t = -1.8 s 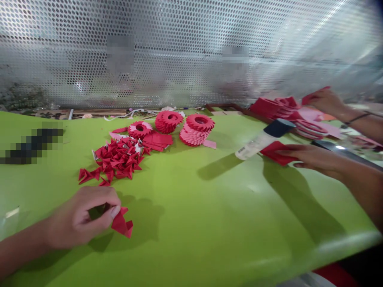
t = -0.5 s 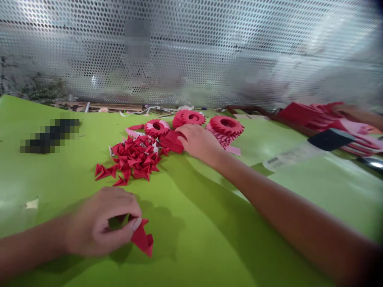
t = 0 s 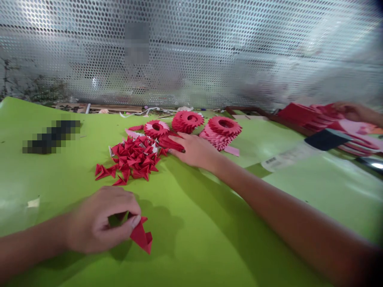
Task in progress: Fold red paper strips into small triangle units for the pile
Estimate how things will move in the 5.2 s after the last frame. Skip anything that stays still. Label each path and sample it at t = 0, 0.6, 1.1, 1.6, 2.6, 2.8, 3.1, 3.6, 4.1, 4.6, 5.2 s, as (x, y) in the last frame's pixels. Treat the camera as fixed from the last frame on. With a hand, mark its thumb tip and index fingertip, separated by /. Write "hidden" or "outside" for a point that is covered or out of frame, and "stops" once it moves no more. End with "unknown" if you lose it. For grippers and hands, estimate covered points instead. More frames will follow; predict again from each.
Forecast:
folded red paper triangle: (141, 234) (142, 232) (143, 224) (143, 204) (142, 187) (145, 196) (147, 193) (142, 195) (147, 191) (149, 191) (143, 191)
left hand: (135, 212)/(131, 228) (136, 208)/(132, 225) (139, 204)/(132, 217) (141, 197)/(135, 210) (140, 190)/(143, 179) (140, 195)/(145, 193) (142, 200)/(140, 202) (138, 187)/(139, 189) (139, 196)/(140, 200) (142, 192)/(141, 194) (141, 189)/(131, 210)
right hand: (169, 148)/(169, 135) (173, 145)/(173, 132) (139, 211)/(151, 216) (144, 196)/(151, 204) (144, 185)/(151, 199) (142, 194)/(151, 206) (142, 192)/(147, 203) (140, 198)/(149, 208) (143, 191)/(147, 201) (142, 200)/(153, 207) (143, 191)/(154, 207)

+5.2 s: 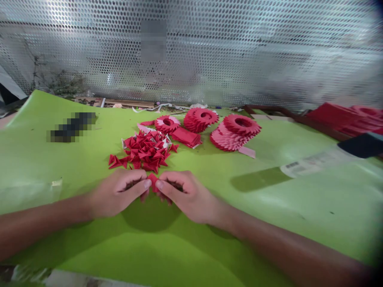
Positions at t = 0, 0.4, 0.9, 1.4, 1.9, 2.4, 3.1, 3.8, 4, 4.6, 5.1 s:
folded red paper triangle: (153, 183) (150, 182) (151, 185) (152, 177) (152, 185) (155, 185) (150, 180) (129, 163) hidden hidden hidden
red paper strip: hidden hidden hidden hidden hidden hidden hidden hidden hidden (187, 132) (154, 186)
left hand: (151, 181)/(141, 199) (152, 177)/(141, 197) (151, 180)/(144, 198) (151, 181)/(146, 194) (152, 184)/(144, 199) (153, 188)/(141, 202) (148, 183)/(136, 195) (135, 158)/(125, 166) (134, 162)/(128, 168) (136, 174)/(135, 178) (150, 199)/(156, 176)
right hand: (153, 182)/(162, 199) (156, 188)/(150, 190) (154, 192)/(151, 194) (155, 179)/(163, 175) (154, 183)/(154, 180) (152, 182)/(162, 198) (160, 166)/(163, 176) (194, 139)/(189, 139) (188, 142)/(188, 142) (192, 134)/(190, 133) (155, 182)/(156, 182)

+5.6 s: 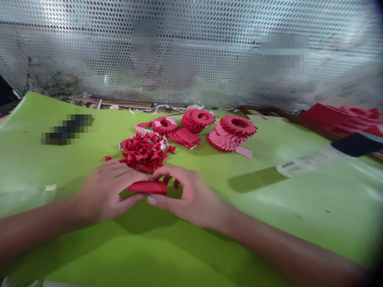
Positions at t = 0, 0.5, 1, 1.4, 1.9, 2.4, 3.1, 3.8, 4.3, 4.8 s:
red paper strip: (148, 187) (145, 186) (148, 183) (149, 181) (149, 179) (150, 182) (152, 177) (147, 187) (148, 208) (146, 203)
left hand: (146, 191)/(148, 182) (146, 187)/(148, 184) (146, 180)/(149, 182) (145, 178)/(151, 178) (146, 178)/(151, 173) (147, 181)/(153, 179) (147, 177)/(147, 182) (141, 167)/(140, 192) (151, 194)/(144, 200) (149, 190)/(147, 199)
right hand: (147, 196)/(150, 182) (149, 193)/(149, 189) (152, 181)/(149, 184) (154, 177)/(150, 183) (153, 177)/(153, 184) (148, 186)/(154, 194) (152, 182)/(157, 192) (159, 186)/(158, 191) (148, 224)/(148, 219) (150, 208)/(146, 208)

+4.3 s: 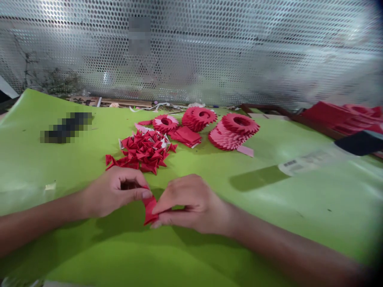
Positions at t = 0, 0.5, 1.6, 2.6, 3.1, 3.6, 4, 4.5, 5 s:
red paper strip: (150, 207) (147, 202) (150, 193) (150, 190) (149, 182) (146, 194) (149, 187) (156, 191) (157, 189)
left hand: (153, 193)/(145, 199) (151, 189)/(148, 198) (144, 185)/(143, 196) (147, 185)/(148, 193) (148, 185)/(139, 195) (153, 203)/(136, 205) (142, 188)/(141, 188) (145, 208)/(155, 199) (146, 212)/(159, 196)
right hand: (150, 223)/(150, 218) (151, 207)/(147, 208) (156, 190)/(157, 196) (151, 185)/(156, 193) (154, 178)/(160, 182) (145, 210)/(145, 196) (165, 191)/(155, 190) (162, 192)/(163, 192) (160, 184)/(164, 185)

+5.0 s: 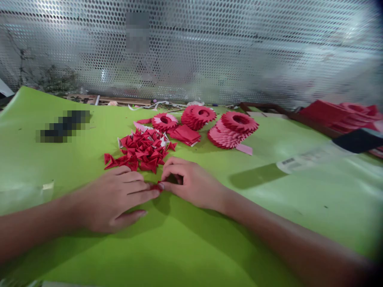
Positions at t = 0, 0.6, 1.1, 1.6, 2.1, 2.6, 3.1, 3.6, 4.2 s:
red paper strip: (156, 187) (157, 188) (151, 181) (151, 194) (149, 201) (150, 203) (145, 188) (150, 185) (149, 188)
left hand: (146, 211)/(158, 195) (144, 209)/(158, 197) (150, 186)/(140, 199) (150, 189)/(144, 203) (149, 186)/(139, 204) (148, 187)/(135, 205) (139, 179)/(131, 197) (148, 180)/(146, 191) (143, 187)/(149, 185)
right hand: (159, 183)/(163, 184) (161, 186)/(156, 175) (153, 194)/(157, 196) (159, 185)/(153, 187) (161, 197)/(155, 196) (150, 193)/(154, 200) (163, 171)/(163, 176) (159, 193)/(164, 199) (160, 199)/(155, 194)

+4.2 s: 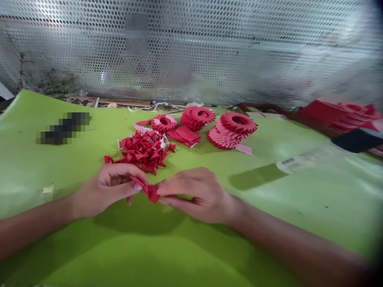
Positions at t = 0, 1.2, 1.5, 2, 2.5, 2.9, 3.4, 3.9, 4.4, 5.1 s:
red paper strip: (150, 191) (147, 188) (152, 185) (156, 184) (153, 190) (152, 190) (152, 191) (151, 193) (155, 193) (153, 189)
left hand: (143, 189)/(149, 187) (145, 182)/(150, 172) (149, 182)/(143, 200) (151, 183)/(143, 198) (153, 189)/(140, 204) (150, 194)/(141, 205) (151, 194)/(139, 207) (151, 198)/(141, 207) (148, 196)/(152, 184) (144, 183)/(144, 190)
right hand: (161, 201)/(155, 197) (156, 187)/(154, 187) (154, 185)/(152, 171) (148, 190)/(148, 180) (153, 182)/(158, 196) (153, 182)/(155, 195) (151, 187)/(156, 197) (148, 189)/(158, 200) (148, 187)/(155, 198) (151, 197)/(158, 209)

